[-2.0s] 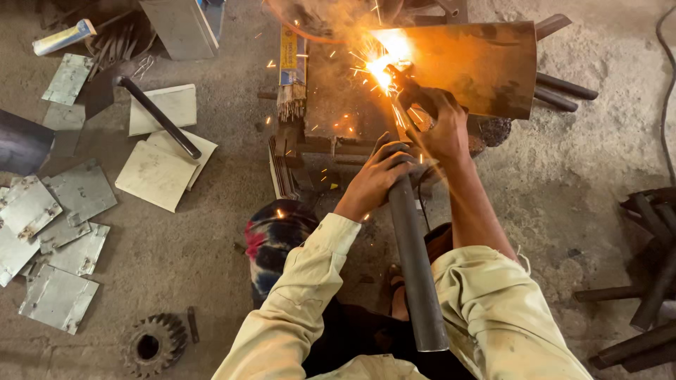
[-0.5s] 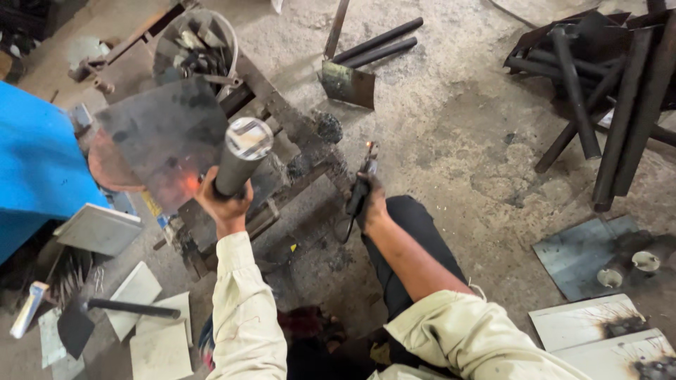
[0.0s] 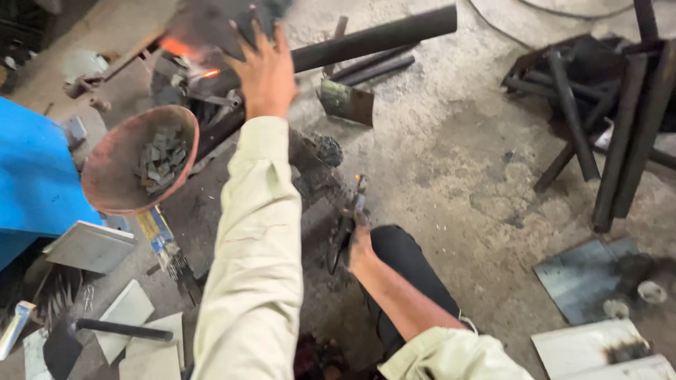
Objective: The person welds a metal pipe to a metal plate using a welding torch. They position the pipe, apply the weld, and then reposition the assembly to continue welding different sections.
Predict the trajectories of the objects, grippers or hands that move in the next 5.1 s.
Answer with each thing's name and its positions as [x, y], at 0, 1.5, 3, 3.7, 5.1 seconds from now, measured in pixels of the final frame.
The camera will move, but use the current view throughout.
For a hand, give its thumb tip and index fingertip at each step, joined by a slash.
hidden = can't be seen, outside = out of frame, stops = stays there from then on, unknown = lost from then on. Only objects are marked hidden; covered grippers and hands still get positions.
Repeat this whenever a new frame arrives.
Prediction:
dark curved metal plate with pipe handle: [290, 51] [252, 155] stops
black welding electrode holder: [351, 220] [281, 186] [306, 167] [304, 194] [285, 243]
thin welding electrode rod: hidden hidden [143, 363] outside [174, 296]
left hand: [292, 89]/[276, 24] [173, 333]/[168, 329] outside [276, 364]/[286, 366] [194, 283]/[185, 276]
right hand: [357, 212]/[344, 219] [282, 208]/[290, 185] [300, 186]/[306, 178] [303, 214]/[303, 204] [290, 254]/[287, 249]

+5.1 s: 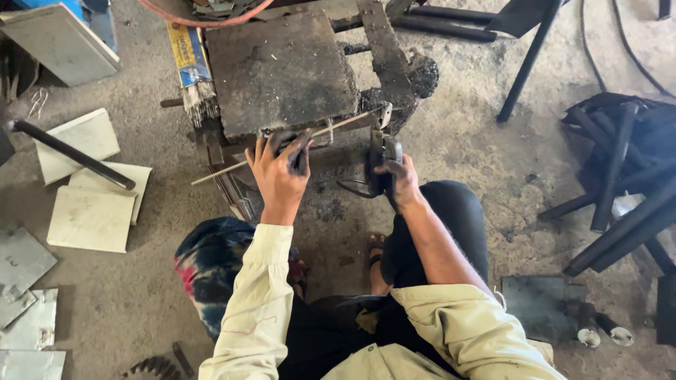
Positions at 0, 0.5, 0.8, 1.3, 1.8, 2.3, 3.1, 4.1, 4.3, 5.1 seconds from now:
black welding electrode holder: [379, 153] [387, 150] [392, 152] [402, 165] [405, 160] [358, 141] [321, 157] [313, 157] [317, 148] [268, 132]
thin welding electrode rod: [285, 146] [274, 150] [285, 138] [317, 80] [407, 87] [348, 97] [253, 112] [175, 130] [173, 125] [136, 156]
shiny metal plate with capped pipe handle: [549, 311] [549, 311] [549, 311] [549, 311] [549, 311] [571, 325] [487, 277] [567, 145] [553, 66] [358, 37]
left hand: [309, 143]/[308, 131] [304, 149]/[311, 129] [297, 147]/[302, 123] [349, 160]/[335, 125] [405, 182]/[399, 157] [374, 168]/[349, 143] [338, 175]/[318, 152] [324, 178]/[299, 150] [326, 171]/[303, 144] [285, 140]/[265, 128]
right hand: [380, 166]/[376, 160] [381, 163]/[379, 156] [387, 164]/[381, 157] [397, 177]/[386, 170] [552, 228]/[538, 211] [612, 351]/[599, 354] [499, 305]/[511, 302] [593, 128]/[651, 119] outside outside

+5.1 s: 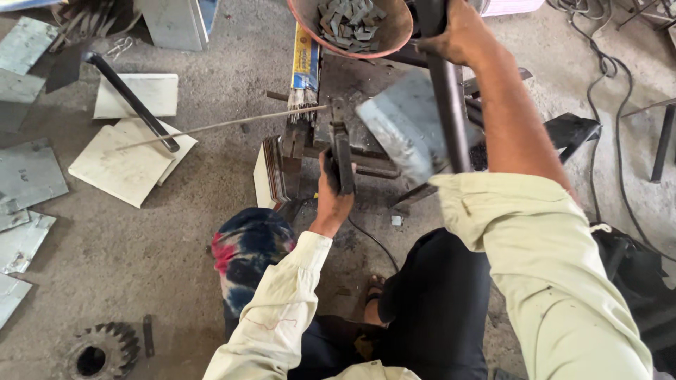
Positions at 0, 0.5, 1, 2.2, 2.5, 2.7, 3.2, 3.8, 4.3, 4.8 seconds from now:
black welding electrode holder: [340, 153] [353, 164] [414, 196] [518, 282] [551, 289] [556, 291] [432, 200] [445, 173] [411, 188] [491, 178]
thin welding electrode rod: [220, 126] [240, 129] [350, 115] [512, 207] [533, 220] [540, 223] [485, 179] [411, 119] [400, 127] [451, 121]
shiny metal plate with capped pipe handle: [428, 111] [417, 96] [426, 107] [404, 117] [399, 124] [398, 123] [399, 111] [399, 114] [417, 110] [411, 119]
left hand: [352, 165]/[338, 148] [363, 176]/[346, 157] [407, 222]/[404, 182] [367, 174]/[354, 171] [375, 180]/[365, 178] [376, 180]/[366, 175] [376, 185]/[370, 175] [380, 180]/[374, 178] [381, 186]/[376, 177] [385, 185]/[378, 178]
right hand: [423, 49]/[441, 5] [450, 79]/[439, 49] [412, 217]/[413, 204] [478, 279]/[535, 272] [531, 282]/[549, 277] [531, 284]/[567, 276] [413, 218]/[448, 191] [417, 194]/[454, 166] [397, 208]/[420, 178] [454, 183]/[499, 168]

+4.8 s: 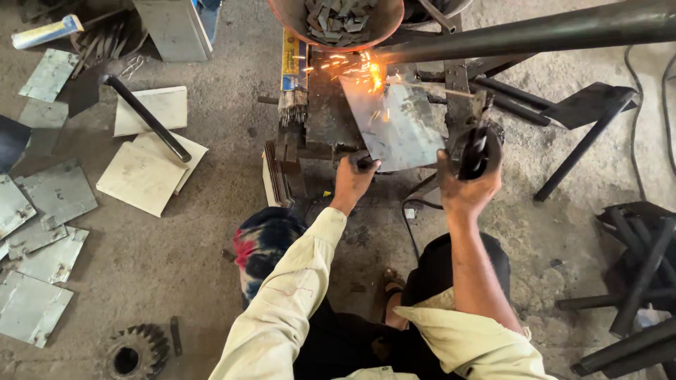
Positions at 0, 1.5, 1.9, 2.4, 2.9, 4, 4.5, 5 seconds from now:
black welding electrode holder: [475, 142] [438, 165] [432, 161] [422, 167] [400, 173] [385, 166] [384, 166] [380, 171]
thin welding electrode rod: [431, 88] [403, 105] [398, 104] [387, 109] [376, 115] hidden hidden [371, 113]
right hand: [440, 152]/[482, 132] [411, 180]/[450, 156] [405, 178]/[441, 152] [403, 184]/[428, 157] [391, 191]/[404, 163] [378, 187]/[396, 154] [379, 186]/[394, 157] [375, 191]/[386, 160]

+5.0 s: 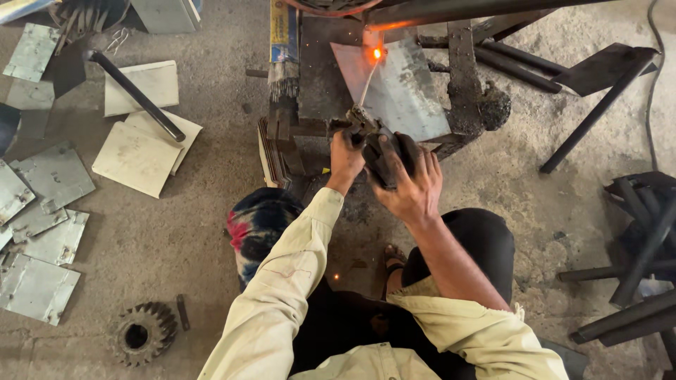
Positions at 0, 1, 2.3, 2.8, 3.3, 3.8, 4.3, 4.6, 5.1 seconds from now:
black welding electrode holder: [378, 148] [384, 145] [420, 127] [479, 120] [487, 121] [482, 122] [477, 122] [483, 121] [470, 120]
thin welding electrode rod: [368, 84] hidden hidden [434, 63] [449, 62] [451, 69] [450, 71] [455, 71] [443, 69]
shiny metal plate with capped pipe handle: [391, 63] [393, 64] [381, 72] [384, 74] [384, 69] [385, 73] [390, 79] stops
left hand: [372, 136]/[364, 131] [367, 133]/[363, 122] [366, 132]/[363, 123] [365, 141]/[359, 128] [323, 125]/[313, 120] [324, 138]/[317, 132] [325, 134]/[322, 127] [326, 144]/[319, 134] [325, 143]/[322, 128]
right hand: [373, 169]/[384, 136] [375, 169]/[393, 130] [395, 151]/[434, 115] [443, 136]/[489, 117] [452, 129]/[502, 124] [451, 130]/[493, 121] [449, 133]/[481, 121] [452, 131]/[490, 116] [435, 133]/[476, 115]

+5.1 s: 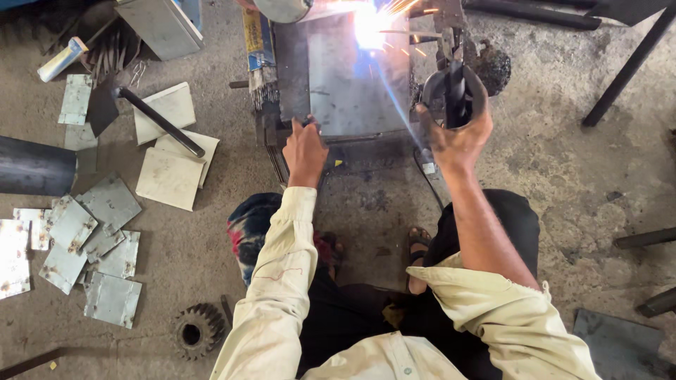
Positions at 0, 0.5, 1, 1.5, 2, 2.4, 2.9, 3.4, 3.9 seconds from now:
black welding electrode holder: [455, 82] [459, 83] [464, 81] [468, 77] [472, 77] [476, 80] [471, 77] [462, 81] [439, 94]
thin welding electrode rod: [410, 33] [410, 37] [412, 36] [420, 35] [422, 36] [422, 38] [422, 36] [415, 40] [395, 47]
right hand: [418, 106]/[462, 75] [425, 105]/[469, 74] [431, 103]/[472, 72] [434, 106]/[468, 76] [440, 99]/[472, 73] [445, 102]/[483, 75] [441, 102]/[473, 75] [432, 106]/[469, 75] [407, 114]/[452, 84]

